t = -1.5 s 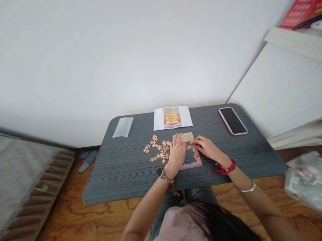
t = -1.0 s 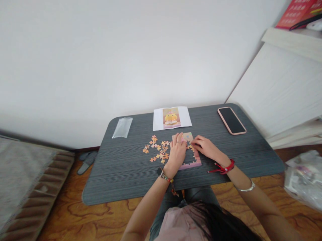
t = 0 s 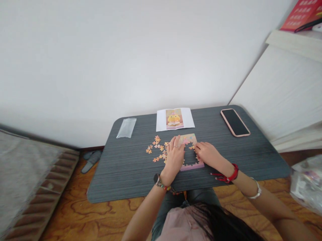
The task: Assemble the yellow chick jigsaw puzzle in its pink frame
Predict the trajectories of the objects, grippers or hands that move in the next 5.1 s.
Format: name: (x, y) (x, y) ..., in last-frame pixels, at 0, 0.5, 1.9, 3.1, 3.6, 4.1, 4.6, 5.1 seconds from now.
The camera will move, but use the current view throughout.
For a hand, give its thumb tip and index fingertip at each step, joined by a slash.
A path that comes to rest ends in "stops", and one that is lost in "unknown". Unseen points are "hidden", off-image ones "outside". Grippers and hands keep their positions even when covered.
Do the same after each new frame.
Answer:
yellow-orange jigsaw piece: hidden hidden (167, 149) (193, 142) (191, 142) (189, 142) (187, 146) (188, 148)
left hand: (182, 151)/(185, 146) (149, 164)/(150, 159) (157, 160)/(160, 157) (169, 157)/(172, 153) (177, 157)/(180, 152) (177, 157)/(179, 153) (176, 157)/(178, 152) (179, 157)/(181, 153)
right hand: (197, 152)/(196, 153) (183, 152)/(182, 155) (168, 151)/(169, 151) (192, 144)/(194, 144) (191, 145)/(192, 145) (190, 144)/(189, 143) (187, 148)/(188, 146) (189, 149)/(187, 148)

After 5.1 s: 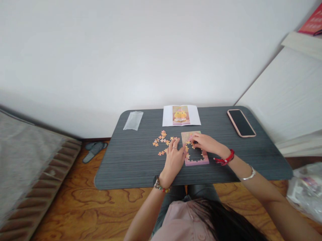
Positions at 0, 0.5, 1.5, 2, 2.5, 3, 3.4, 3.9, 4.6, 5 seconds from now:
left hand: (185, 152)/(186, 149) (184, 153)/(186, 150) (184, 152)/(186, 147) (184, 151)/(187, 147) (184, 151)/(188, 147) (185, 152)/(187, 147) (184, 152)/(189, 147) (178, 148)/(182, 142) (153, 150)/(154, 145) (155, 152)/(156, 145)
right hand: (194, 146)/(191, 145) (195, 146)/(191, 146) (191, 146)/(192, 146) (191, 145)/(192, 145) (191, 145)/(191, 144) (192, 147)/(191, 149) (194, 150)/(191, 149) (193, 144)/(190, 144) (175, 145)/(176, 149) (177, 143)/(175, 143)

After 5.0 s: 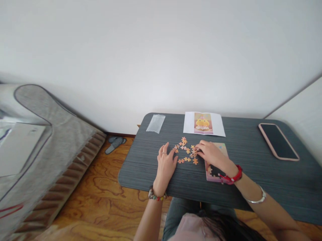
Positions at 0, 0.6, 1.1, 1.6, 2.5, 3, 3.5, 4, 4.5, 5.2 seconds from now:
yellow-orange jigsaw piece: (188, 151) (188, 151) (188, 151) (187, 152) (199, 156) (212, 157) (216, 158) (219, 158) (219, 155) (217, 154)
left hand: (175, 157)/(176, 151) (178, 158)/(179, 152) (178, 159)/(179, 153) (178, 159)/(179, 153) (194, 156)/(196, 157) (207, 156)/(207, 160) (212, 160)/(214, 154) (215, 159)/(218, 155) (215, 154)/(217, 151) (214, 153)/(215, 151)
right hand: (198, 152)/(196, 151) (196, 156)/(198, 155) (196, 156)/(195, 154) (188, 152)/(189, 152) (201, 159)/(199, 156) (214, 161)/(213, 158) (221, 161)/(218, 159) (222, 159)/(219, 158) (225, 154)/(221, 154) (219, 153)/(218, 154)

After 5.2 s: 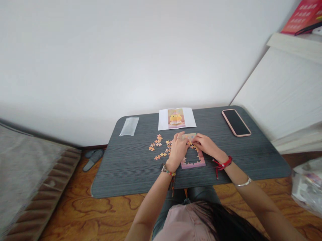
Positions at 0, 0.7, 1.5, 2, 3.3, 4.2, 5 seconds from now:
left hand: (188, 144)/(189, 142) (187, 145)/(188, 142) (181, 147)/(184, 144) (181, 147)/(185, 143) (184, 145)/(185, 145) (188, 148)/(188, 145) (188, 148)/(187, 145)

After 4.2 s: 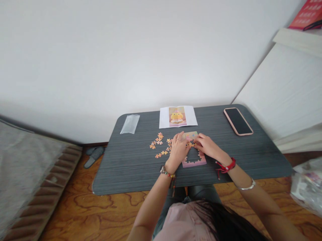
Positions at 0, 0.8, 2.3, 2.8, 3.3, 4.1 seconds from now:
left hand: (189, 146)/(189, 143) (189, 146)/(188, 143) (187, 148)/(191, 145) (178, 150)/(179, 141) (181, 149)/(180, 138) (152, 158)/(153, 151)
right hand: (195, 145)/(194, 144) (195, 148)/(191, 148) (197, 147)/(191, 146) (197, 146)/(194, 139) (199, 147)/(194, 137) (177, 154)/(176, 153)

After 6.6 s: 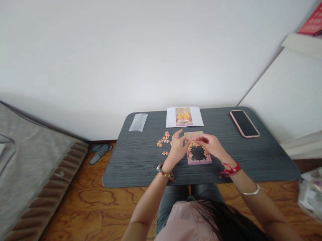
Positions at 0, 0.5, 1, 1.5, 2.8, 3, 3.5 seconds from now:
left hand: (188, 143)/(189, 144) (191, 141)/(192, 141) (191, 141)/(192, 142) (191, 141)/(192, 142) (182, 139)/(185, 135) (167, 139)/(169, 135) (156, 148)/(158, 144)
right hand: (195, 141)/(195, 141) (198, 141)/(196, 141) (198, 142)/(196, 142) (197, 142)/(195, 142) (205, 133)/(200, 134) (201, 131)/(197, 132) (181, 141)/(179, 144)

